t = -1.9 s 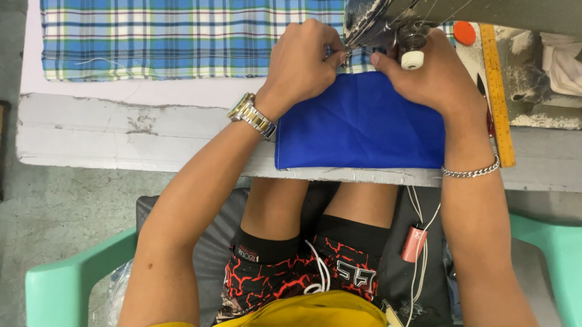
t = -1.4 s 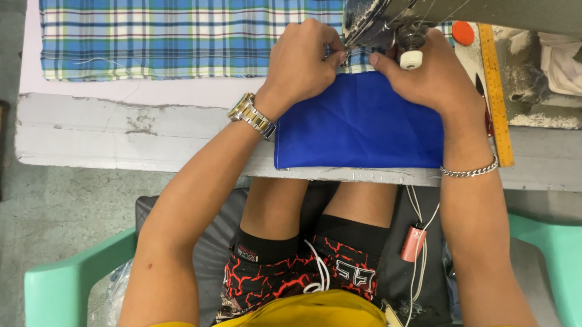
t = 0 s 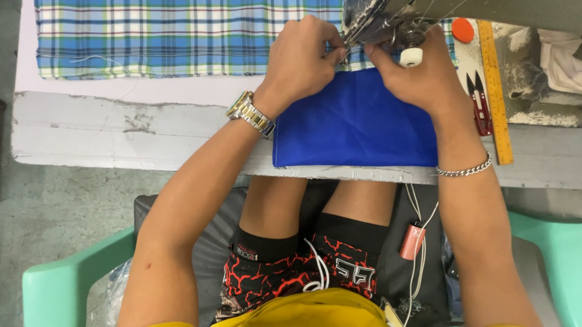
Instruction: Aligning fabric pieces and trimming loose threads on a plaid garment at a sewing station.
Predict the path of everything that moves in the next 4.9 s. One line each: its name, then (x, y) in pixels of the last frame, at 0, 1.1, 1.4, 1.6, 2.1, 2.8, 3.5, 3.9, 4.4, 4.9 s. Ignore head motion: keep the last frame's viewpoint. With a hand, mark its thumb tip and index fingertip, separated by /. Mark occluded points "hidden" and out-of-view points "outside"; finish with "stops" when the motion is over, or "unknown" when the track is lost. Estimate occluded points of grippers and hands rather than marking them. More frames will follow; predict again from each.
right hand: (370, 45)/(372, 43) (364, 52)/(367, 37) (365, 53)/(366, 40) (364, 52)/(367, 44) (364, 53)/(366, 45) (361, 59)/(367, 36) (349, 55)/(364, 56) (352, 51)/(364, 61) (400, 31)/(412, 40) (465, 32)/(474, 8)

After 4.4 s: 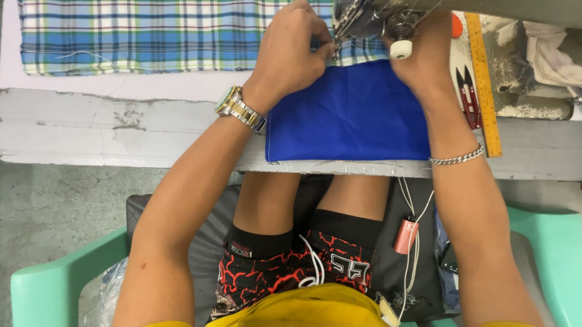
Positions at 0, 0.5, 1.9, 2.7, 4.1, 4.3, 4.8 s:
blue plaid fabric: (196, 33) (197, 32) (195, 27) (191, 24) (192, 12) (189, 12) outside
left hand: (332, 48)/(323, 52) (328, 52)/(321, 60) (330, 64)/(332, 29) (326, 67)/(329, 35) (327, 65)/(331, 33) (325, 65)/(329, 34) (323, 66)/(330, 28)
right hand: (390, 26)/(402, 35) (455, 27)/(462, 3) (450, 9)/(464, 24) (376, 47)/(426, 64) (401, 64)/(411, 49) (534, 94)/(534, 91) (527, 114)/outside

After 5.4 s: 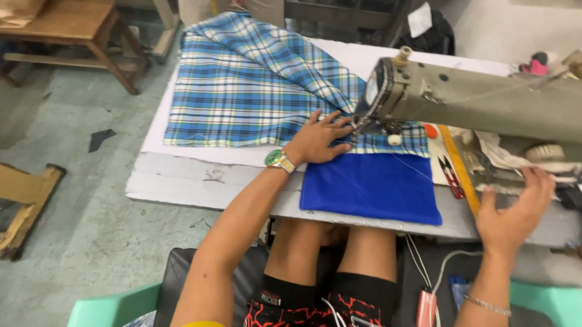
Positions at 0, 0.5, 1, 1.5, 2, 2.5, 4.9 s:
blue plaid fabric: (259, 91) (255, 91) (265, 89) (261, 88) (259, 93) (260, 93) (296, 79)
right hand: (493, 188)/(524, 169) (497, 186)/(526, 167) (499, 186)/(527, 167) (496, 186)/(525, 167) (501, 190)/(522, 168) (501, 190)/(523, 168) outside

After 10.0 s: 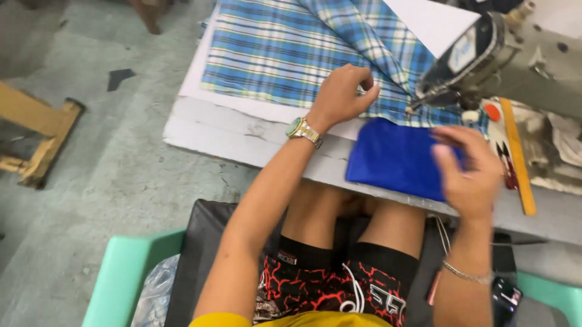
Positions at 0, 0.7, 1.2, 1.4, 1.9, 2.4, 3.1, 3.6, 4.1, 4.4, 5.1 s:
blue plaid fabric: (305, 50) (365, 72) (375, 75) (372, 75) (367, 75) (364, 75) (362, 76) (369, 74) stops
left hand: (378, 88)/(368, 94) (399, 119)/(407, 100) (401, 118)/(407, 100) (401, 115)/(407, 100) (401, 111)/(405, 95) (401, 111)/(404, 96) (399, 113)/(403, 98) stops
right hand: (441, 144)/(440, 132) (554, 183)/outside (559, 189)/outside (559, 188)/outside (559, 189)/outside (563, 191)/(578, 178) (562, 191)/(580, 177) stops

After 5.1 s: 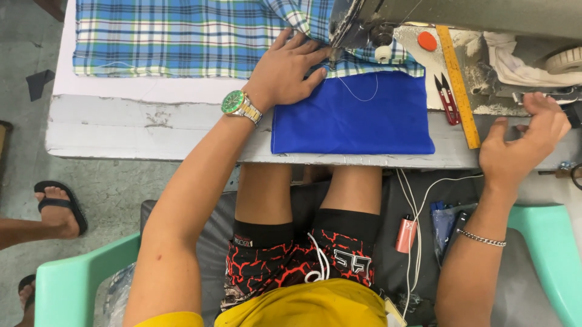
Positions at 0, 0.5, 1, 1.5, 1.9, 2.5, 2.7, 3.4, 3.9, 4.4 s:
right hand: (507, 122)/(524, 100) (500, 121)/(541, 86) (501, 120)/(540, 87) (501, 121)/(538, 88) (503, 122)/(536, 90) (501, 122)/(542, 87) (498, 124)/(543, 85) (501, 125)/(539, 89) (512, 124)/(520, 101) (514, 125)/(521, 101)

